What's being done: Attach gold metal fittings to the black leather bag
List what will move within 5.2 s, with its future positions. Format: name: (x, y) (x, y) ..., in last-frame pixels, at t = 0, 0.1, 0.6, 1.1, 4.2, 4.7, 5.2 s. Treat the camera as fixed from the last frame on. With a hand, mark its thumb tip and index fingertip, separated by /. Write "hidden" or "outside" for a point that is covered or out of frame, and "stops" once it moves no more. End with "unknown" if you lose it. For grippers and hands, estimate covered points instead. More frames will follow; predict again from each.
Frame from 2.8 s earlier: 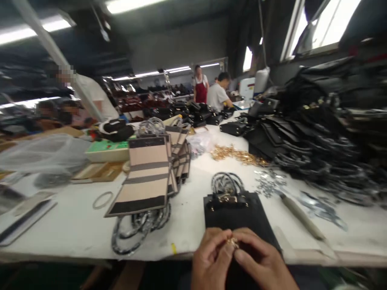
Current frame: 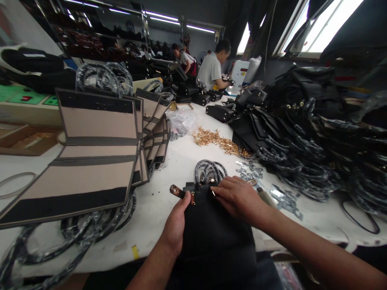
black leather bag panel with beige lining: (215, 238) (215, 237) (215, 238) (215, 241) (98, 147) stops
black leather bag panel with clasp: hidden hidden hidden hidden (213, 197) (216, 201) (218, 204)
small gold metal fitting: hidden hidden hidden hidden hidden (220, 152) (223, 165)
right hand: (217, 197)/(212, 193) (217, 196)/(211, 193) (214, 198)/(210, 196) (212, 198)/(210, 198) (186, 140)/(186, 137) (223, 154)/(219, 154) (227, 167)/(222, 169)

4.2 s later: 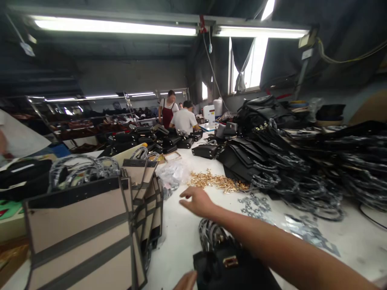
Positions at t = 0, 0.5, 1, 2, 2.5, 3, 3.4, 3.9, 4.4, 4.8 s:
black leather bag panel with clasp: (233, 272) (238, 276) (242, 279) outside outside outside outside outside outside outside
small gold metal fitting: hidden (221, 196) (229, 212) outside outside outside outside outside outside outside
right hand: (182, 202)/(181, 197) (224, 198)/(220, 198) (233, 214)/(230, 217) outside outside outside outside/(216, 289) outside outside outside

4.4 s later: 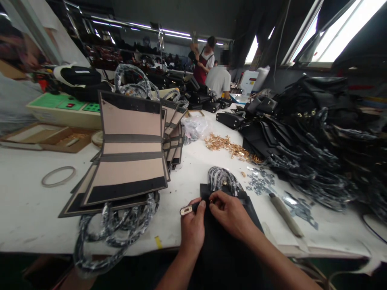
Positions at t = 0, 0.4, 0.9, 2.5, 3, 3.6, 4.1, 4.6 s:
black leather bag panel with clasp: (227, 237) (225, 236) (227, 232) (247, 228) (252, 229) (242, 235) (241, 237) (240, 233)
small gold metal fitting: (211, 202) (210, 201) (210, 199) (265, 192) (258, 194) (251, 196) stops
left hand: (204, 200)/(205, 199) (204, 203)/(207, 202) (203, 200)/(203, 200) (237, 196)/(234, 198) (253, 182)/(254, 189) (239, 195)/(239, 183) (237, 192)/(238, 180) (241, 195)/(240, 188)
right hand: (212, 205)/(210, 204) (211, 204)/(208, 205) (211, 199)/(212, 196) (264, 196)/(261, 190) (247, 205)/(241, 200) (254, 199)/(250, 197) (252, 201)/(249, 201) (253, 203)/(250, 203)

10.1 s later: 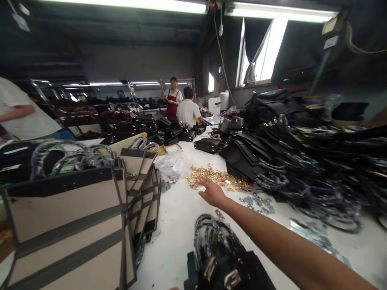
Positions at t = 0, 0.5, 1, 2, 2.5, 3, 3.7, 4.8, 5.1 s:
black leather bag panel with clasp: (227, 275) (227, 275) (227, 275) (227, 275) (227, 275) (227, 275) (227, 275) outside outside
small gold metal fitting: hidden (198, 183) (210, 261) outside outside outside outside (238, 271) (236, 274)
right hand: (202, 193)/(198, 186) (198, 187)/(199, 186) (213, 256)/(215, 253) outside unknown

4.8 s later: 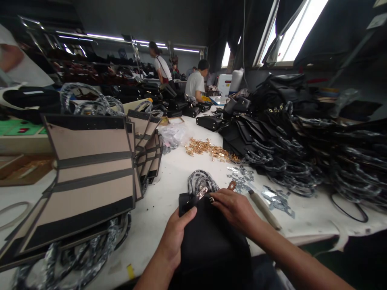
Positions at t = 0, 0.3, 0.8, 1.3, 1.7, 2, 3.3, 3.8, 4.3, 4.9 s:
small gold metal fitting: (212, 199) (210, 200) (206, 203) (203, 205) (203, 205) (203, 205) hidden hidden (216, 232) (212, 229)
right hand: (215, 203)/(208, 197) (215, 203)/(207, 197) (210, 205)/(203, 203) (210, 206)/(201, 206) stops

